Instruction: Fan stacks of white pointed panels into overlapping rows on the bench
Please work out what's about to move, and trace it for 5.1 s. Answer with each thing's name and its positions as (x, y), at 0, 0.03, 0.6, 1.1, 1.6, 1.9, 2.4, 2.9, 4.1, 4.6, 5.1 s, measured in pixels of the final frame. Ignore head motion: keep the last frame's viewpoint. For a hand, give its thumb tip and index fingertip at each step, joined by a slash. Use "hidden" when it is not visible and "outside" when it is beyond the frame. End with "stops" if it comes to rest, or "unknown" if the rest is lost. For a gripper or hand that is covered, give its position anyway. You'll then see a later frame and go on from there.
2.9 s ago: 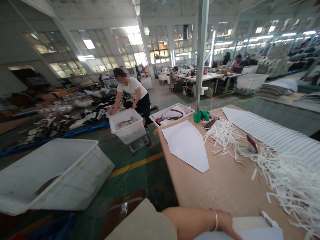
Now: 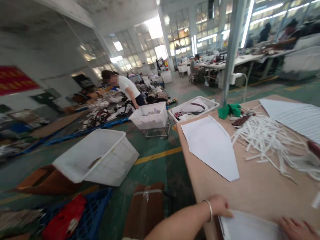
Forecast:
stack of white pointed panels: (253, 229) (256, 234) outside outside outside (268, 234) (224, 161) (218, 152) (218, 151) (219, 154) (215, 150)
left hand: (235, 224)/(230, 218) (235, 224)/(230, 218) (224, 201)/(223, 203) (233, 212)/(231, 213) (236, 224)/(226, 208) (221, 195)/(216, 188) (200, 153)/(198, 153) (195, 145)/(194, 149) stops
right hand: outside/(275, 225) outside/(275, 225) (291, 198)/(310, 216) outside outside (285, 192)/(293, 197) (239, 139)/(247, 142) (224, 134)/(227, 136) (224, 135)/(227, 136) (225, 136)/(227, 136) (206, 141)/(213, 134)

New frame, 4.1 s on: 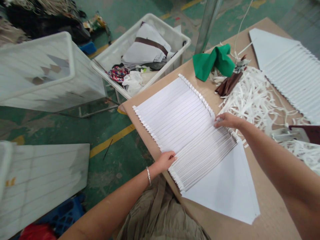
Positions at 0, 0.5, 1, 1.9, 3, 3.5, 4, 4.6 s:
stack of white pointed panels: (216, 171) (215, 170) (213, 173) (226, 192) (233, 191) (239, 199) (239, 200) (240, 202)
left hand: (176, 158)/(172, 162) (176, 156)/(171, 160) (177, 158)/(172, 161) (184, 150)/(190, 146) (190, 155)/(201, 149) (192, 157)/(203, 151) (192, 158)/(204, 151) unknown
right hand: (214, 126)/(216, 124) (214, 124)/(214, 122) (192, 152)/(203, 137) (201, 158)/(208, 146) (204, 164)/(214, 154) (201, 162)/(212, 153) (199, 160)/(208, 149) (207, 168)/(219, 158)

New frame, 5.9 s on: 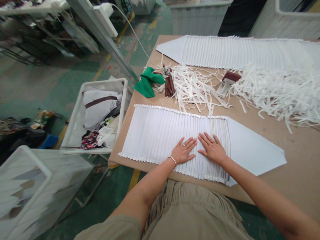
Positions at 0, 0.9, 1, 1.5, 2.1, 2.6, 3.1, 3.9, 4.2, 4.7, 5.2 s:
stack of white pointed panels: (238, 151) (240, 150) (240, 150) (240, 150) (240, 149) (242, 149) (244, 149) (241, 151) (240, 151) (250, 148) (252, 149)
left hand: (195, 156)/(197, 143) (195, 156)/(195, 141) (195, 155)/(195, 141) (198, 156)/(200, 143) (201, 157)/(204, 145) (205, 157)/(207, 145) (208, 157)/(211, 145) (209, 157)/(212, 145) (212, 160)/(215, 147) (215, 159)/(217, 146) (215, 158)/(218, 145)
right hand: (200, 150)/(200, 137) (197, 151)/(198, 137) (197, 151)/(198, 137) (203, 152)/(203, 137) (205, 153)/(205, 136) (210, 152)/(213, 134) (216, 148)/(215, 132) (214, 148)/(213, 133) (218, 147)/(220, 132) (227, 151)/(227, 137) (242, 154)/(241, 140)

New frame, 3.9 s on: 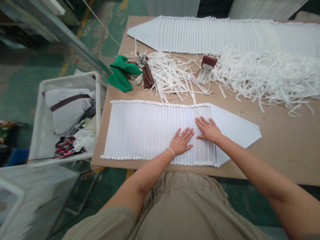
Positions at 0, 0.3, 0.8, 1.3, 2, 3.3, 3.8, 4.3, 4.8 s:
stack of white pointed panels: (220, 135) (219, 136) (228, 131) (230, 131) (226, 136) (232, 135) (239, 135) (238, 132) (242, 132)
left hand: (192, 145)/(194, 133) (196, 148)/(197, 135) (198, 146)/(199, 133) (198, 146)/(200, 133) (199, 147)/(200, 134) (201, 147)/(200, 134) (207, 145)/(206, 132) (210, 144)/(210, 132) (222, 141)/(219, 128)
right hand: (197, 136)/(195, 122) (199, 135)/(200, 120) (209, 137)/(208, 124) (222, 138)/(220, 125) (218, 118)/(204, 122) (224, 133)/(215, 137) (231, 131)/(225, 125) (240, 129)/(244, 119) (236, 128)/(239, 117)

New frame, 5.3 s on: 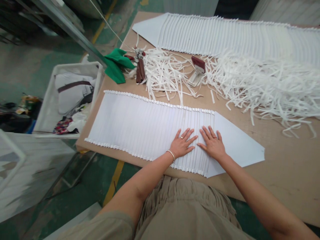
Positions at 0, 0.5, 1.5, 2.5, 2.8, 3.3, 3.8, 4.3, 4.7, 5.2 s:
stack of white pointed panels: (216, 143) (216, 145) (221, 145) (222, 146) (222, 148) (218, 149) stops
left hand: (194, 148)/(197, 137) (198, 149)/(201, 137) (207, 153)/(213, 143) (174, 147)/(175, 136) (174, 150)/(175, 139) (178, 148)/(180, 137) (177, 147)/(179, 137) (173, 145)/(175, 135) (172, 145)/(175, 135) (180, 150)/(182, 139)

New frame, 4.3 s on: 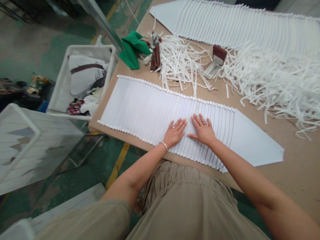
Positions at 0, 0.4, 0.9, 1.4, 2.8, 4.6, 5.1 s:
stack of white pointed panels: (231, 139) (230, 138) (230, 139) (233, 141) (231, 138) outside hidden
left hand: (184, 133)/(187, 123) (184, 133)/(187, 124) (191, 139)/(194, 128) (210, 144)/(215, 132) (213, 147)/(220, 138) unknown
right hand: (189, 135)/(192, 118) (191, 134)/(193, 118) (221, 136)/(227, 125) (217, 144)/(222, 128) (221, 146)/(225, 129) unknown

